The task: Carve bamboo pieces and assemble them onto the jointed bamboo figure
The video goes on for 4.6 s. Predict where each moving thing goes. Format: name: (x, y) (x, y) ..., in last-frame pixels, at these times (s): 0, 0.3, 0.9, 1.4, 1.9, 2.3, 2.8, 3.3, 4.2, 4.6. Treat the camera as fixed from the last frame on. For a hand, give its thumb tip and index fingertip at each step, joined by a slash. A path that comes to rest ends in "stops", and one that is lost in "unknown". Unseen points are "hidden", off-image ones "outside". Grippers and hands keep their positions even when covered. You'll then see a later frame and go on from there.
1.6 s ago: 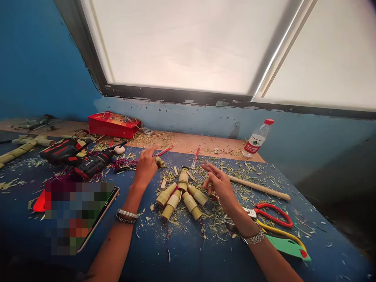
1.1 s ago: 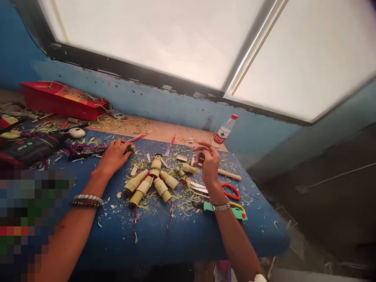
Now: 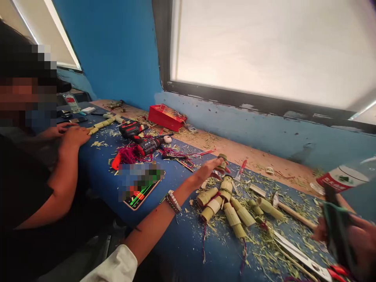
short carved bamboo piece: (222, 163) (228, 165) (240, 179) (243, 181) (243, 181) (246, 183) (244, 181) (243, 183) (246, 180) (257, 194)
green utility knife: (296, 203) (274, 182) (299, 190) (307, 192) (309, 194) (343, 190) (313, 198) (316, 199) (353, 192) (317, 199)
left hand: (227, 159)/(232, 165) (237, 173)/(232, 173) (243, 192)/(241, 189) (247, 196)/(244, 193) (248, 193)/(244, 191) (248, 197)/(243, 194) (247, 195)/(246, 193) (246, 197)/(244, 194) (253, 196)/(244, 193) (261, 209)/(253, 196)

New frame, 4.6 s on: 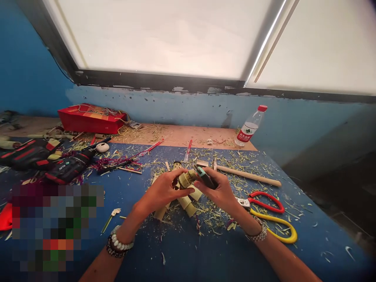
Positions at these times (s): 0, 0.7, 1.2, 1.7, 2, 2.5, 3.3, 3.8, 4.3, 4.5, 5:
short carved bamboo piece: (187, 179) (194, 181) (186, 178) (180, 179) (183, 182) (185, 183) (188, 188) stops
green utility knife: (204, 176) (213, 178) (214, 178) (212, 185) (215, 186) (213, 183) (215, 189) (211, 186) (217, 190) stops
left hand: (195, 189)/(191, 178) (196, 185)/(195, 178) (192, 186)/(193, 179) (187, 186)/(185, 175) (191, 190)/(189, 177) (188, 186)/(190, 180) (189, 188)/(191, 185) stops
right hand: (195, 182)/(195, 180) (198, 187)/(207, 189) (207, 189)/(207, 178) (207, 192)/(211, 184) (212, 192)/(221, 186) (213, 191)/(224, 184) (216, 193)/(220, 184) (211, 192)/(211, 180) (220, 198)/(221, 187) (218, 196)/(219, 184) (219, 194)/(218, 186)

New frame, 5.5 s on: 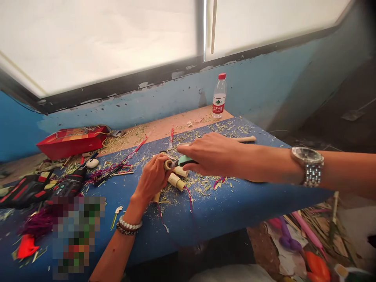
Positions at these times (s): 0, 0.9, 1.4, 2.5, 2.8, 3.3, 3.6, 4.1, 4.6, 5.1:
short carved bamboo piece: (169, 164) (172, 170) (170, 167) (142, 158) (145, 159) (144, 162) (143, 161) (146, 166) stops
green utility knife: (185, 160) (188, 165) (187, 165) (164, 163) (169, 160) (168, 166) (171, 160) stops
left hand: (173, 167)/(171, 163) (174, 170)/(174, 167) (172, 168)/(172, 165) (136, 151)/(142, 156) (140, 152)/(146, 156) (136, 153)/(144, 155) (137, 153)/(145, 154) (140, 155)/(145, 155) stops
right hand: (187, 164)/(188, 159) (193, 168)/(190, 162) (187, 168)/(189, 160) (158, 169)/(166, 164) (163, 168)/(170, 161) (161, 172)/(167, 165) (164, 166)/(170, 158) (164, 169)/(170, 160) stops

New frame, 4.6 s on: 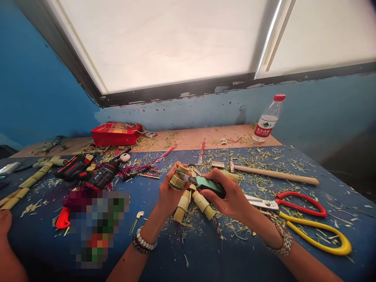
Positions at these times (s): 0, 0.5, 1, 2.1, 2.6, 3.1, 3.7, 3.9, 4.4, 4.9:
short carved bamboo piece: (179, 179) (179, 178) (193, 181) (184, 173) (187, 173) (162, 166) (185, 172) (181, 174) (185, 172) (168, 173)
green utility knife: (207, 185) (208, 183) (213, 177) (205, 181) (207, 178) (221, 166) (201, 180) (214, 165) (203, 178) (228, 159)
left hand: (176, 166)/(180, 168) (177, 167)/(179, 169) (185, 166)/(196, 175) (181, 173)/(196, 174) (182, 169)/(194, 171) (162, 163)/(170, 164) (183, 171)/(192, 167) (173, 170)/(183, 166) (182, 172)/(188, 168) (164, 173)/(177, 168)
right hand: (200, 191)/(205, 184) (199, 191)/(206, 181) (199, 183)/(203, 179) (200, 185)/(203, 187) (201, 181)/(206, 180) (211, 170)/(214, 172) (193, 185)/(198, 181) (211, 167)/(214, 171) (195, 181)/(198, 180) (217, 161)/(219, 169)

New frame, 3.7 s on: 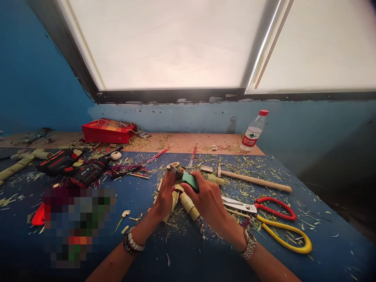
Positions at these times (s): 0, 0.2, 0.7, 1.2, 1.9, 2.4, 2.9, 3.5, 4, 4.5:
short carved bamboo piece: (175, 172) (171, 173) (175, 172) (158, 171) (175, 172) (173, 172) (135, 191) (141, 195) (138, 197) (135, 197)
green utility knife: (189, 181) (202, 168) (191, 180) (215, 163) (190, 178) (189, 177) (210, 165) (206, 172) (205, 171) hidden
left hand: (173, 171)/(182, 169) (164, 170)/(174, 167) (172, 173)/(179, 169) (155, 171)/(168, 169) (171, 170)/(180, 169) (156, 164)/(166, 166) (129, 182)/(145, 180) (147, 194)/(145, 186) (149, 189)/(148, 190) (189, 162)/(190, 163)
right hand: (181, 185)/(187, 182) (199, 169)/(202, 174) (183, 182)/(187, 182) (205, 164)/(207, 172) (183, 181)/(187, 182) (193, 172)/(195, 175) (209, 166)/(203, 170) (202, 177)/(202, 174) (200, 175)/(203, 173) unknown

